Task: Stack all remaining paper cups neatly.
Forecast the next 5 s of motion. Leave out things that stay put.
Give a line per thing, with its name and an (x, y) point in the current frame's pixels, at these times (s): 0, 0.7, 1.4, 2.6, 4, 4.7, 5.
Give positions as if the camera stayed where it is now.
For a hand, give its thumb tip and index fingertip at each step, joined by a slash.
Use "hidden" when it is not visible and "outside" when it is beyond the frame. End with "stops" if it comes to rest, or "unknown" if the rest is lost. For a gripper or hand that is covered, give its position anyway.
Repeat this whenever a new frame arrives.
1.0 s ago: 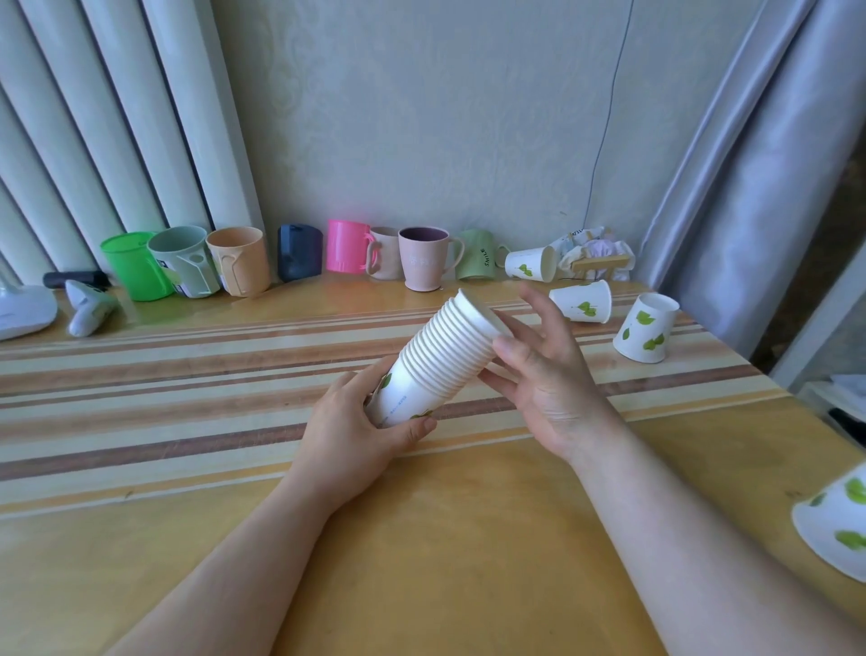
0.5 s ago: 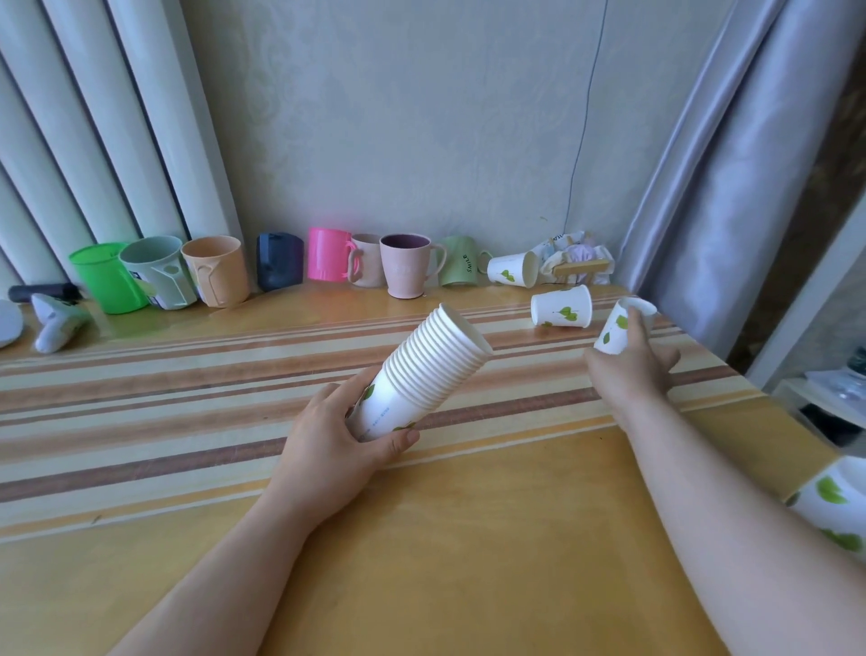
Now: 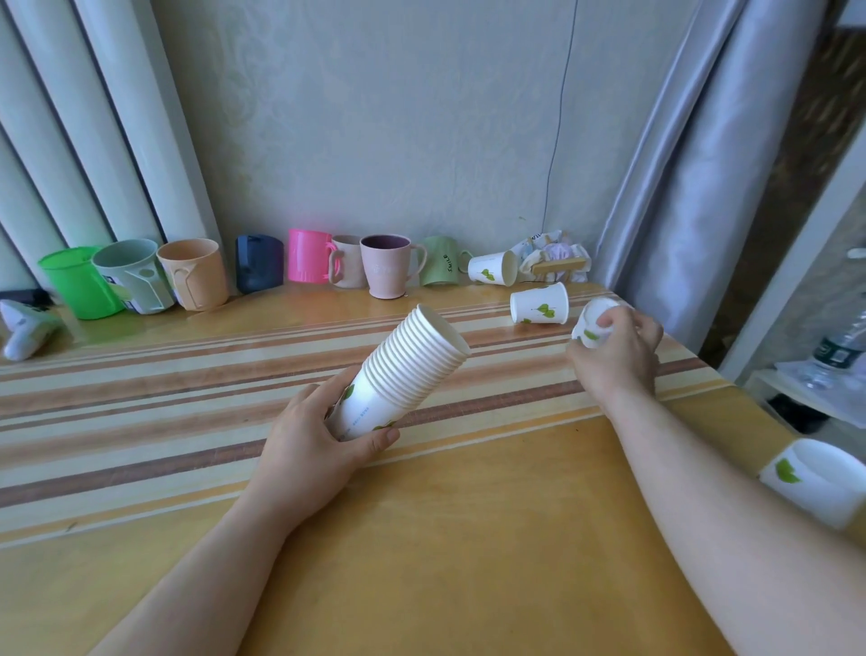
stack of white paper cups: (396, 375) (398, 376) (431, 394) (575, 468) (494, 414) (409, 354) (407, 352)
white paper cup with green leaves: (598, 322) (510, 347) (512, 338) hidden hidden hidden hidden
white paper cup with green leaves: (813, 483) (813, 483) (813, 483) (765, 476) (580, 356) hidden hidden
white paper cup with green leaves: (540, 304) (540, 304) (540, 304) (540, 304) (540, 304) (538, 303) (502, 307)
left hand: (392, 431)/(367, 365) (392, 432)/(369, 367) (418, 458)/(402, 386) (549, 552)/(534, 455) (482, 488)/(464, 410) (409, 416)/(390, 367) (414, 416)/(395, 367)
right hand: (575, 345)/(591, 329) (496, 362)/(525, 346) (484, 363)/(504, 313) (732, 480)/(789, 458) (580, 397)/(614, 360) (544, 309)/(565, 309) (508, 304)/(512, 310)

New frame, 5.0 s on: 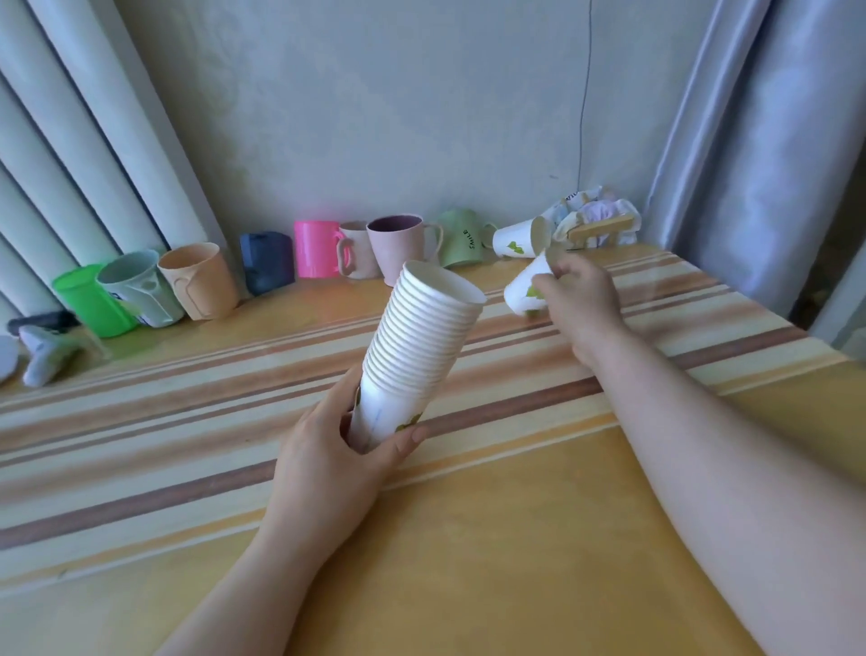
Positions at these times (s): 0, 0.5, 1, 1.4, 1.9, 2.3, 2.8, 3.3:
stack of white paper cups: (410, 354) (396, 360) (381, 343) (399, 283) (417, 277) (420, 277) (415, 321) (426, 379)
white paper cup with green leaves: (530, 285) (462, 253) (414, 272) hidden hidden hidden hidden hidden
white paper cup with green leaves: (521, 239) (521, 239) (521, 239) (521, 239) (521, 239) (530, 247) (552, 339) (476, 246)
left hand: (425, 431)/(396, 375) (406, 425)/(361, 357) (389, 414)/(351, 362) (424, 355)/(389, 322) (436, 334)/(399, 307) (437, 333)/(400, 297) (452, 392)/(413, 337) (453, 472)/(416, 402)
right hand: (538, 282)/(544, 288) (473, 237)/(474, 208) (445, 267)/(438, 226) (514, 289)/(516, 271) (518, 260)/(532, 249) (536, 249)/(535, 255) (555, 313)/(578, 309) (480, 204)/(530, 166)

